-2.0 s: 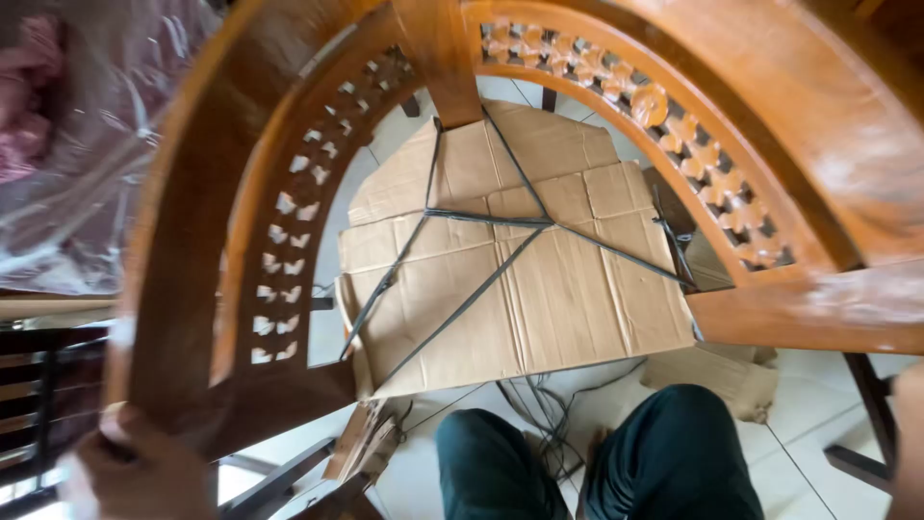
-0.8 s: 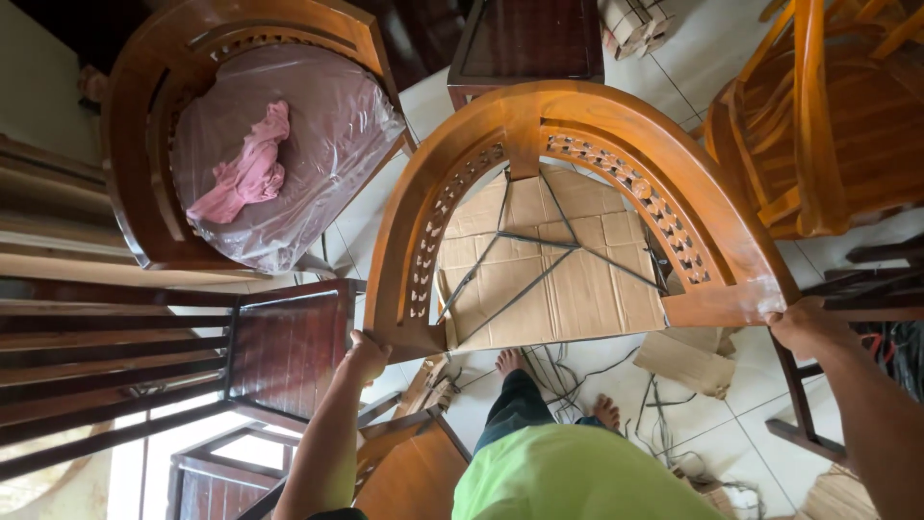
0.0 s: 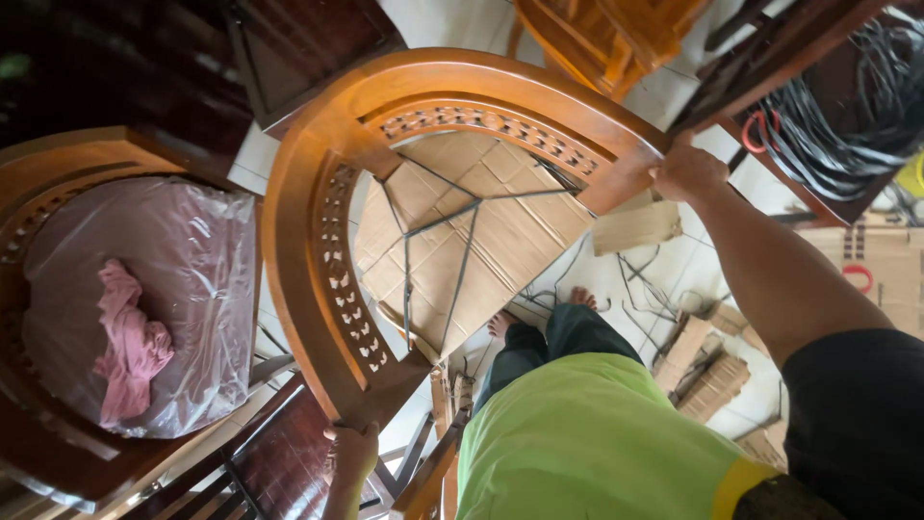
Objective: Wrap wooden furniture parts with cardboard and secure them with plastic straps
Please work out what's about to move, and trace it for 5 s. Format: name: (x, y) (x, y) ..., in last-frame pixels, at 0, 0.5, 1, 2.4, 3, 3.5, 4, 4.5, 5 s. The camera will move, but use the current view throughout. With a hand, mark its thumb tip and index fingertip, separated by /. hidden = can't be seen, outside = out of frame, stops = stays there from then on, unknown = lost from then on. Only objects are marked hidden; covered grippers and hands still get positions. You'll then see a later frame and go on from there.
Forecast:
carved wooden armchair with cardboard-covered seat: (450, 220) (452, 222) (450, 222) (449, 224) (451, 223) (452, 223) (450, 225) (453, 228) (431, 231)
left hand: (370, 424)/(339, 431) (374, 418)/(333, 441) (394, 439)/(365, 456) (451, 417)/(443, 413) (358, 412)/(337, 425) (353, 392)/(343, 412) (352, 394)/(343, 413) (352, 394)/(337, 416) (344, 400)/(326, 423)
right hand: (652, 169)/(693, 134) (655, 171)/(685, 144) (660, 168)/(690, 128) (668, 168)/(690, 143) (668, 165)/(694, 149) (658, 173)/(693, 151) (654, 179)/(688, 151) (657, 184)/(683, 159) (615, 392)/(615, 404)

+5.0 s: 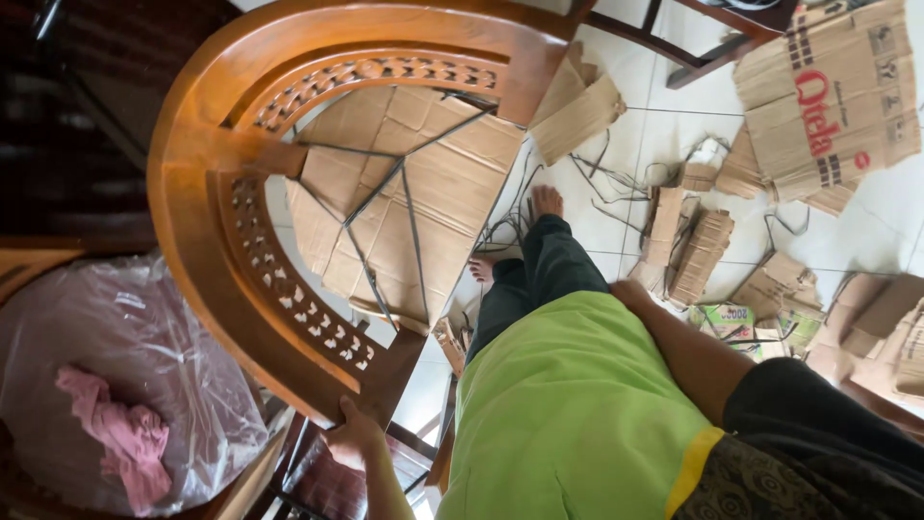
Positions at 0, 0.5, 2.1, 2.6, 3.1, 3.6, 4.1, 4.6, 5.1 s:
plain torn cardboard sheet: (577, 120) (577, 120) (554, 99) (609, 88) (707, 64) (474, 51) (474, 75) (467, 54) (481, 65)
right hand: (606, 285)/(610, 296) (613, 259)/(606, 259) (575, 137)/(584, 153) (640, 122)/(638, 122) (732, 98)/(743, 67) (528, 173)/(535, 182) (560, 114)/(581, 119) (575, 61)/(598, 63) (596, 13)/(602, 22)

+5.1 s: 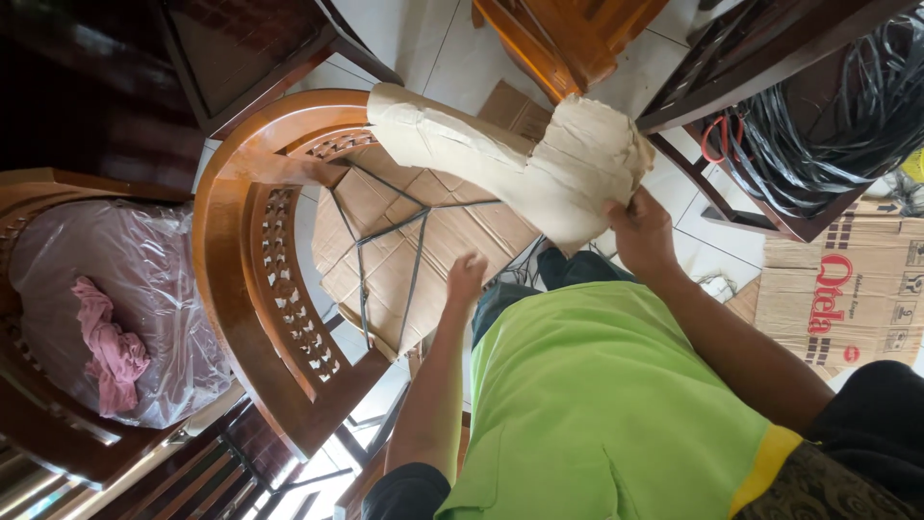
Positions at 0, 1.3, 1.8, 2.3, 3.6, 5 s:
plain torn cardboard sheet: (517, 166) (767, 298) (704, 239) (655, 198) stops
left hand: (491, 260)/(479, 255) (477, 421)/(477, 415) (496, 465)/(496, 459) (538, 462)/(536, 454) (608, 454)/(598, 453) (618, 427)/(615, 430)
right hand: (611, 204)/(616, 210) (773, 335)/(782, 326) (781, 323)/(781, 308) (747, 319)/(739, 293) (628, 366)/(628, 345) (536, 302)/(511, 289)

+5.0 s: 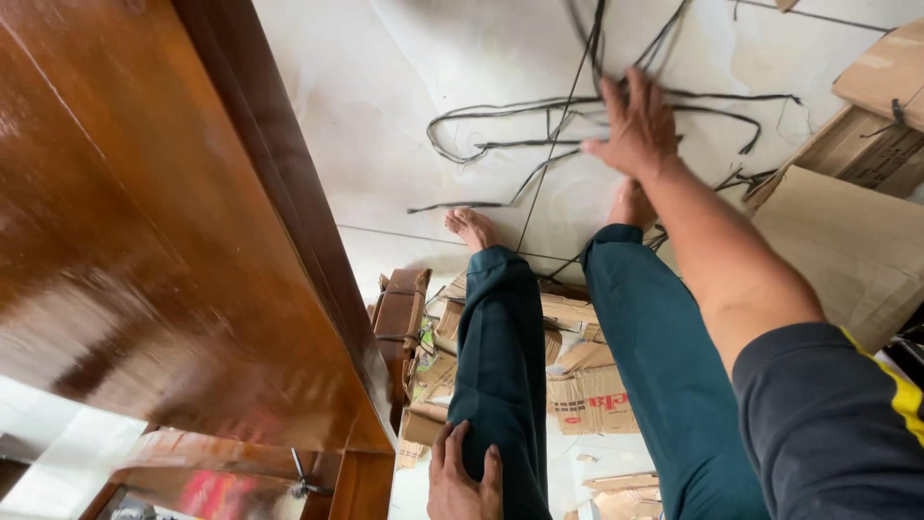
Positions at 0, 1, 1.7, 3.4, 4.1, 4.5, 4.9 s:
carved wooden armchair with cardboard-covered seat: (888, 79) (888, 79) (888, 79) hidden outside outside outside
bunch of loose black plastic straps: (592, 116) (540, 189) hidden hidden hidden hidden hidden
left hand: (493, 447)/(466, 421) (502, 448)/(483, 421) (463, 519)/(450, 488) unknown
right hand: (587, 143)/(605, 74) (570, 242)/(580, 251) unknown

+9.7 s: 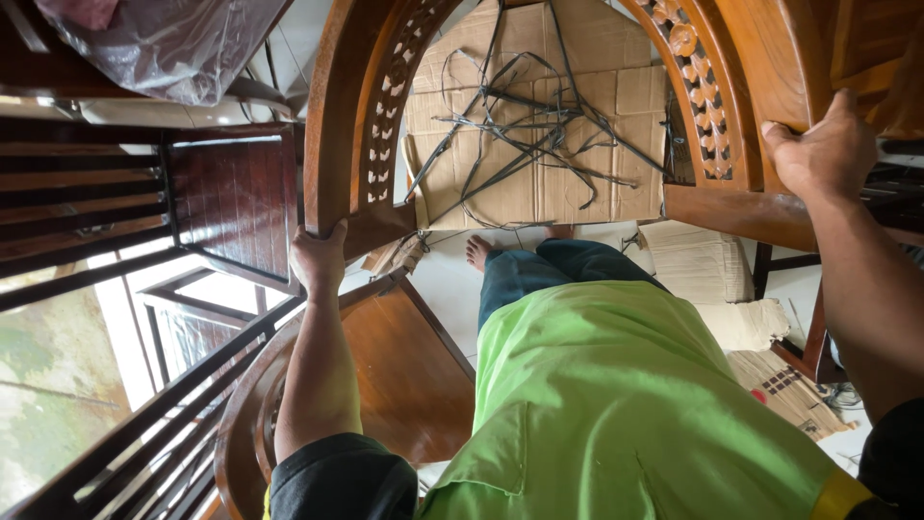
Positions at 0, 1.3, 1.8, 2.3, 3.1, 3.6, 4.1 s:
carved wooden armchair with cardboard-covered seat: (531, 104) (544, 126) (540, 140) (588, 149) (650, 168) (657, 169) (613, 150)
left hand: (344, 222)/(326, 238) (335, 221)/(319, 231) (328, 228)/(307, 232) (460, 230)/(456, 221) (839, 240)/(843, 203) (818, 231)/(823, 223) (817, 261)/(808, 225)
right hand: (765, 124)/(822, 116) (731, 263)/(765, 249) (559, 394)/(570, 385) (604, 370)/(607, 365) (674, 405)/(675, 397) (626, 391)/(623, 386) (611, 405)/(616, 381)

